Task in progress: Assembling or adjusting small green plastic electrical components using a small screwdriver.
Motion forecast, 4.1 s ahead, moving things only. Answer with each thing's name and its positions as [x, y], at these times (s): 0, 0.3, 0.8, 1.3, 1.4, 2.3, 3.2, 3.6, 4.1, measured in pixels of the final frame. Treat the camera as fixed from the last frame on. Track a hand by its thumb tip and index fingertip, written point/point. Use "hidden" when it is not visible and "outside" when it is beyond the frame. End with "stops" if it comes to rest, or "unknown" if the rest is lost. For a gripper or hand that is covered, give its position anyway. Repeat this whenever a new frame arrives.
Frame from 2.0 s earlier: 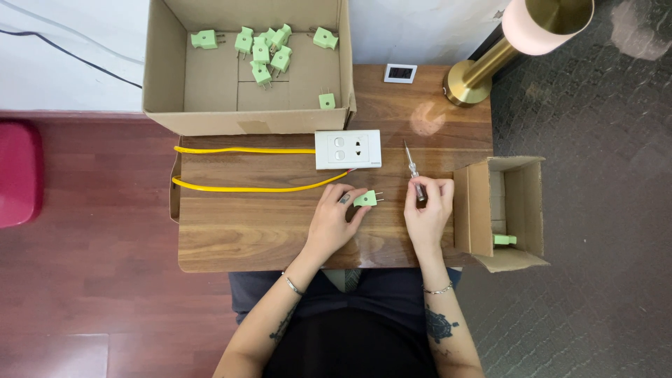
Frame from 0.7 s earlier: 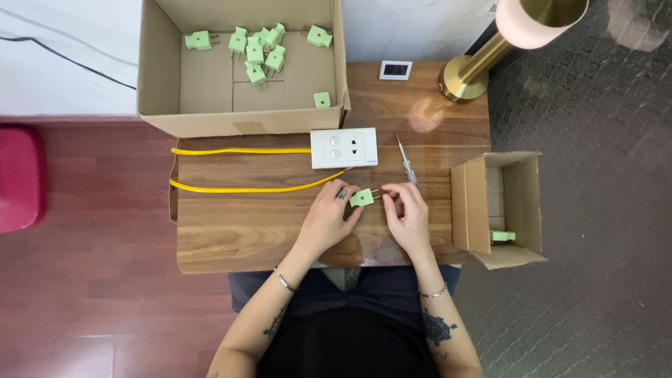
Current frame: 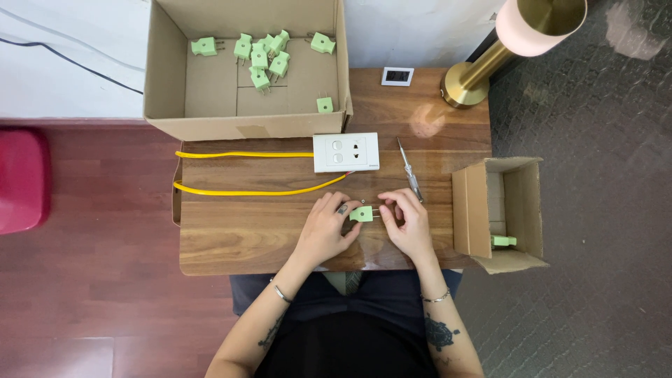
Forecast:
green plug cover: [362, 213] [361, 212] [361, 212] [362, 211] [367, 204] [368, 194] [371, 193] [379, 187] [378, 184]
right hand: [382, 205]/[379, 197] [370, 219]/[369, 202] [369, 220]/[369, 205] [370, 220]/[370, 203] [372, 214]/[374, 197] [381, 199]/[378, 195] [382, 200]/[380, 200] [388, 196]/[386, 195] [390, 194]/[386, 193]

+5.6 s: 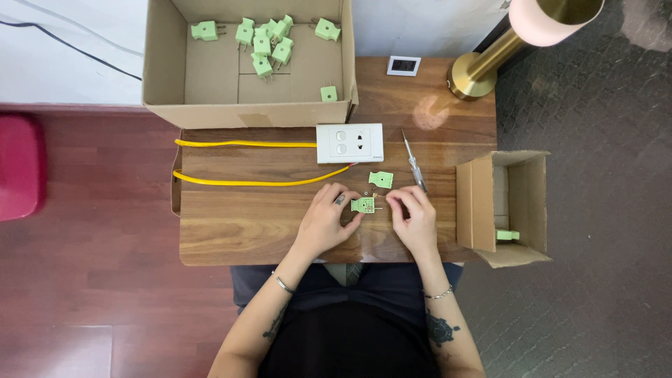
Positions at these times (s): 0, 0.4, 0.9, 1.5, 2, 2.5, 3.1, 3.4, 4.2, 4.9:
metal plug prong: [377, 208] [377, 209] [377, 208] [375, 208] [382, 195] hidden hidden hidden hidden hidden
left hand: [360, 216]/[359, 199] [359, 216]/[359, 199] [360, 216]/[359, 199] [360, 216]/[360, 199] [359, 216]/[360, 199] [359, 216]/[360, 199] [337, 187]/[345, 176] [341, 185]/[343, 176] [351, 208]/[351, 209] [344, 205]/[344, 212]
right hand: [389, 197]/[387, 198] [395, 194]/[393, 196] [384, 202]/[382, 199] [379, 210]/[378, 210] [388, 198]/[387, 198] [375, 209]/[375, 201] stops

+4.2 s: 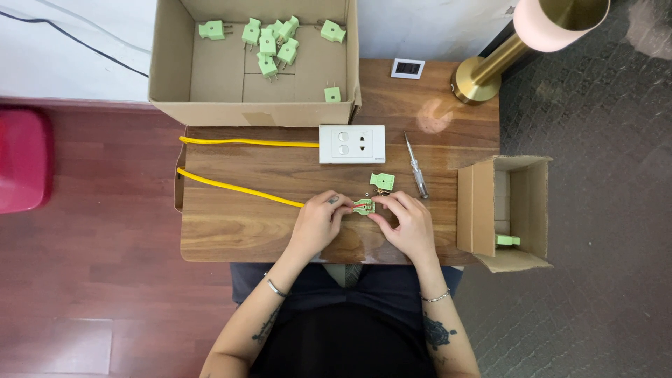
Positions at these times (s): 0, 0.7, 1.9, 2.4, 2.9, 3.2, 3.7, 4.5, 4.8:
metal plug prong: hidden hidden [384, 198] [382, 197] [383, 198] [379, 204] stops
right hand: [372, 214]/[373, 201] [372, 214]/[373, 201] [389, 202]/[388, 196] [386, 201]/[383, 199] [388, 200]/[387, 200] [384, 204]/[383, 205] [383, 210]/[376, 212] [392, 199]/[382, 195] [391, 199]/[384, 196]

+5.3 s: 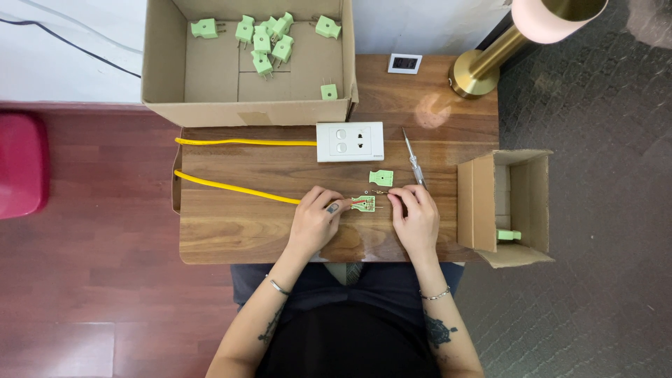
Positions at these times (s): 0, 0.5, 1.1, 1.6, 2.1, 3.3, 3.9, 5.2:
green plug cover: [381, 177] [381, 177] [381, 177] [381, 177] [381, 177] [388, 179] [385, 180] [365, 202]
right hand: [390, 193]/[391, 194] [382, 200]/[382, 201] [378, 200]/[378, 200] [374, 203]/[373, 201] [383, 198]/[377, 193] [396, 184]/[398, 173] [392, 185]/[393, 172] [366, 211]/[367, 195]

